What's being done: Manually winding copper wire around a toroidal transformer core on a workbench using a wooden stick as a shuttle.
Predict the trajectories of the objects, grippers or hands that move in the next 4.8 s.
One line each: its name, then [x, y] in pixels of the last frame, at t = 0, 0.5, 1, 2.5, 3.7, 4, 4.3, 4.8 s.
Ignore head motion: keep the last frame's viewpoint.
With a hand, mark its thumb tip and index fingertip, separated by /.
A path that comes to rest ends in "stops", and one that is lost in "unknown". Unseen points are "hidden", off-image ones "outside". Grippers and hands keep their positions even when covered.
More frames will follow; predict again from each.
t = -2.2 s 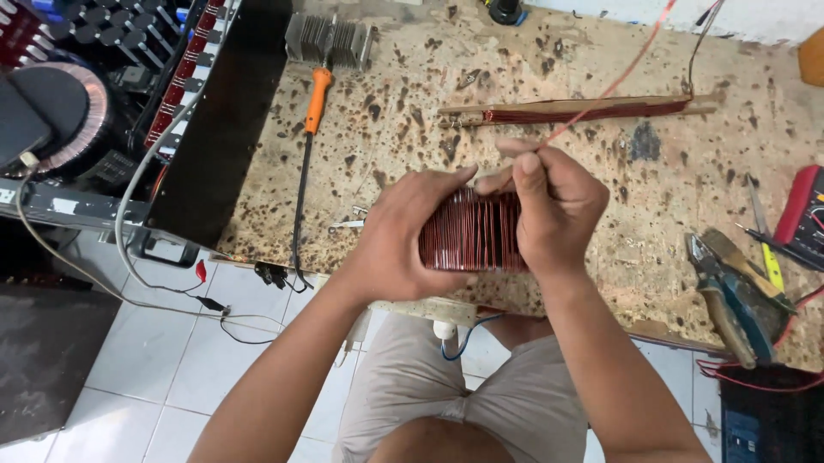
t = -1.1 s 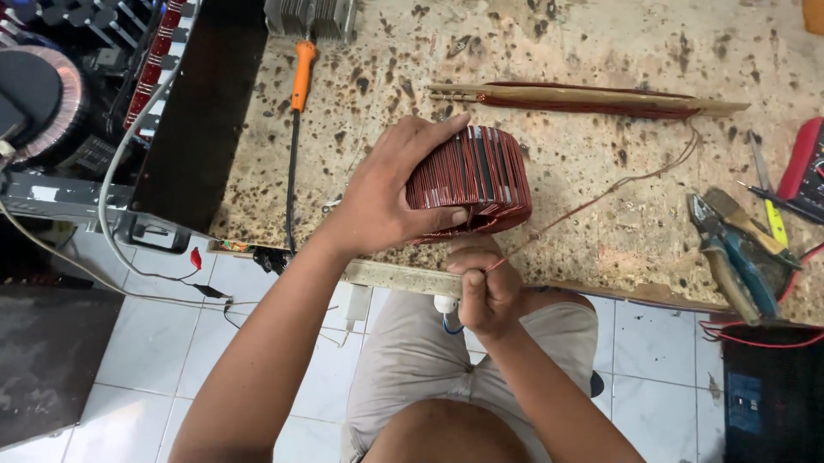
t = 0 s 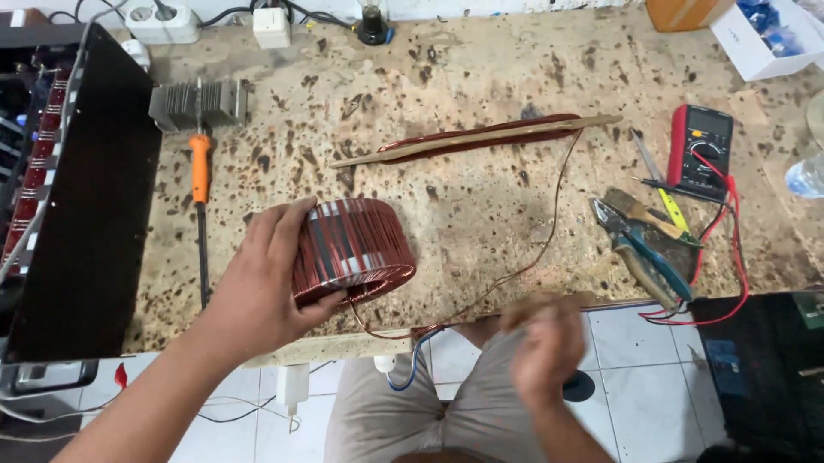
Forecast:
copper-wound toroidal core: [353, 252] [336, 254] [320, 236] [333, 250] [363, 263] [355, 264] [362, 261] [371, 259]
wooden shuttle stick with wire: [479, 139] [493, 132] [520, 133] [308, 313] [266, 132] stops
loose copper wire strand: [505, 279] [505, 279] [505, 279] [505, 279] [387, 167] [363, 174] [362, 168] [308, 161]
left hand: [339, 301]/[311, 199] [339, 300]/[294, 203] [329, 245]/[281, 159] [325, 289]/[298, 191] [353, 310]/[335, 209] [341, 305]/[319, 208] [357, 306]/[340, 208] [372, 309]/[342, 209]
right hand: [540, 318]/[533, 327] [618, 101]/[600, 114] [615, 15]/[584, 55] [312, 191]/[328, 204] [386, 197]/[379, 200] [377, 126]/[373, 131] [339, 107]/[338, 113] [331, 200]/[349, 211]

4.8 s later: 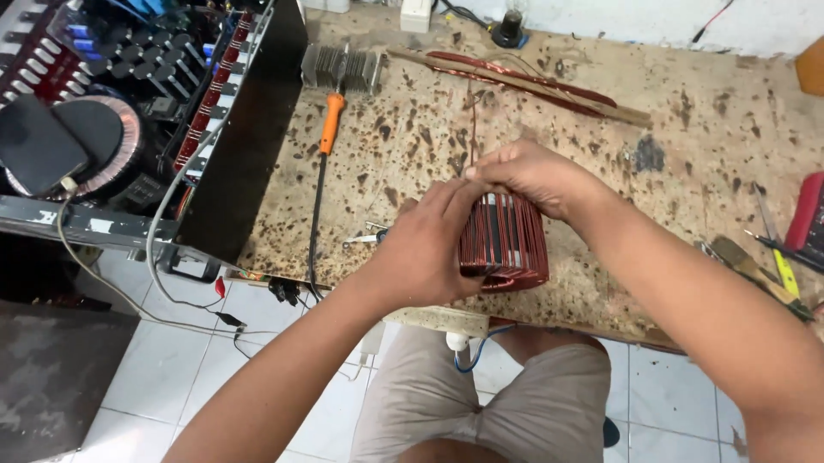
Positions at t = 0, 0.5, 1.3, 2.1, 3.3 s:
copper-wound toroidal core: [497, 239] [493, 308] [487, 301] [489, 242] [495, 242]
loose copper wire strand: [472, 135] [518, 167] [523, 187] [532, 226] [526, 280]
left hand: [483, 286]/[484, 187] [492, 343]/[481, 294] [483, 327]/[469, 252] [480, 286]/[467, 150] [495, 292]/[478, 195]
right hand: [463, 178]/[477, 192] [488, 237]/[484, 242] [503, 244]/[493, 248] [504, 263]/[487, 267] [476, 312]/[461, 309]

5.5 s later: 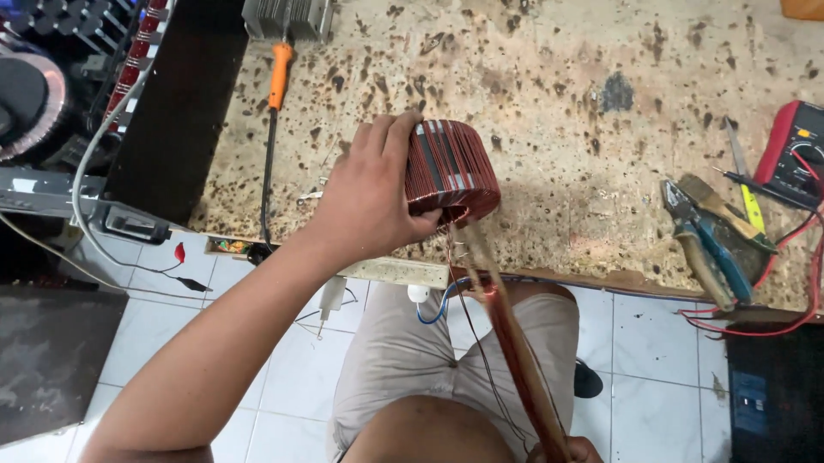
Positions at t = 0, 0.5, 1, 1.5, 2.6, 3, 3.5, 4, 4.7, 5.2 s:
copper-wound toroidal core: [448, 172] [450, 172] [450, 179] [433, 178] [439, 176] [422, 167] [433, 172] [432, 182] [435, 177] [440, 174]
wooden shuttle stick with wire: hidden [501, 346] [428, 184] [518, 78] [446, 108] stops
loose copper wire strand: [482, 354] [482, 354] [482, 354] [482, 354] [466, 54] [422, 90] [416, 46] outside [473, 170] [472, 231]
left hand: [438, 219]/[410, 117] [439, 219]/[416, 118] [426, 219]/[433, 115] [406, 215]/[403, 115] [422, 215]/[407, 116] [423, 174]/[409, 112] [426, 214]/[412, 95] [439, 208]/[428, 112] [437, 203]/[431, 109] [426, 218]/[437, 119]

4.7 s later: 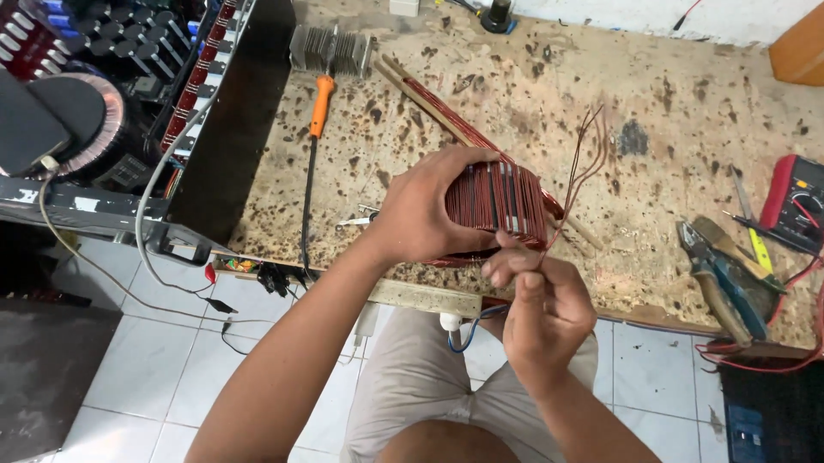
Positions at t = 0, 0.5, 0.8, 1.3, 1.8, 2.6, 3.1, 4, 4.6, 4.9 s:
copper-wound toroidal core: [492, 212] [495, 210] [496, 207] [494, 207] [484, 210] [452, 178] [491, 195] [478, 201] stops
wooden shuttle stick with wire: [479, 144] [479, 144] [479, 144] [479, 144] [478, 140] [523, 274] [560, 383] [482, 151] [598, 74] [598, 74]
loose copper wire strand: [564, 216] [533, 264] [513, 256] [474, 272] [470, 271] [470, 271] [470, 271] [470, 271] [500, 126] [575, 69]
left hand: [492, 237]/[493, 151] [480, 251]/[495, 159] [471, 252]/[497, 154] [477, 254]/[471, 155] [468, 251]/[461, 152] [455, 165]/[426, 127] [505, 211]/[482, 119] [458, 245]/[454, 147] [464, 243]/[461, 141] [472, 240]/[463, 143]
right hand: [528, 273]/[509, 263] [486, 320]/[477, 311] [469, 299]/[462, 292] [510, 311]/[483, 289] [525, 198]/[533, 171] unknown

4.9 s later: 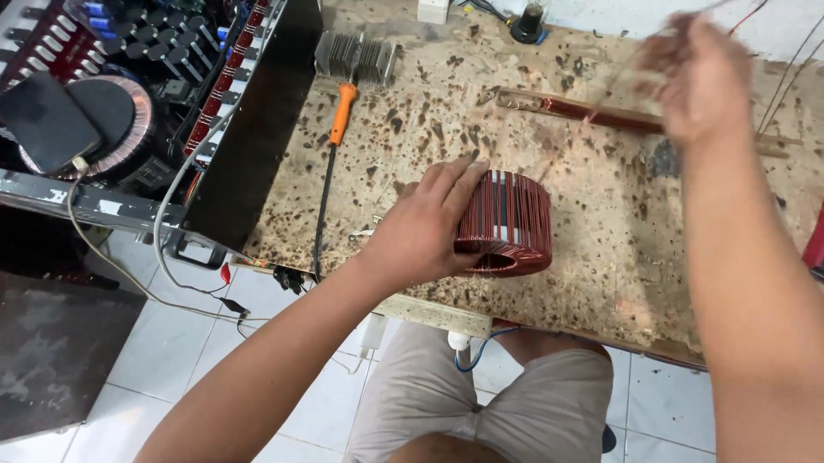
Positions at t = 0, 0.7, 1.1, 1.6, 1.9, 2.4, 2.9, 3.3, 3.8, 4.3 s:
copper-wound toroidal core: [500, 223] [499, 220] [499, 218] [499, 197] [503, 220] [492, 227] [495, 227] [500, 227] [502, 222] [509, 223]
loose copper wire strand: [605, 96] [528, 115] [503, 136] [480, 123] [514, 105] [603, 106] [618, 232] [591, 270] [590, 268] [620, 291]
left hand: [486, 263]/[482, 164] [487, 261]/[477, 164] [491, 261]/[482, 166] [498, 216]/[494, 164] [492, 255]/[490, 151] [495, 251]/[493, 162] [495, 247]/[503, 167] [499, 253]/[507, 170] [483, 258]/[505, 159] [488, 265]/[494, 163]
right hand: [703, 17]/[665, 25] [552, 37]/[531, 55] [523, 59]/[524, 38] [472, 42]/[477, 57] outside [555, 116]/[533, 88] [543, 279]/[518, 260] [522, 326]/[504, 319] [463, 300]/[455, 287] [486, 326]/[469, 298]

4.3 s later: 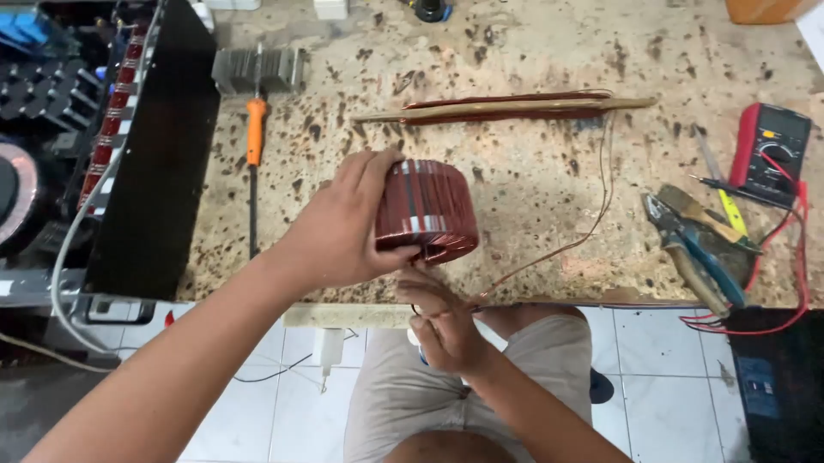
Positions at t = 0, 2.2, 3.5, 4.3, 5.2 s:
copper-wound toroidal core: [425, 211] [407, 196] stops
wooden shuttle stick with wire: [505, 108] hidden [565, 78] stops
loose copper wire strand: [547, 255] [406, 413] [461, 132] [419, 79] [389, 80]
left hand: [414, 258]/[396, 154] [416, 208]/[376, 128] [408, 245]/[394, 145] [409, 243]/[386, 149] [413, 232]/[393, 130]

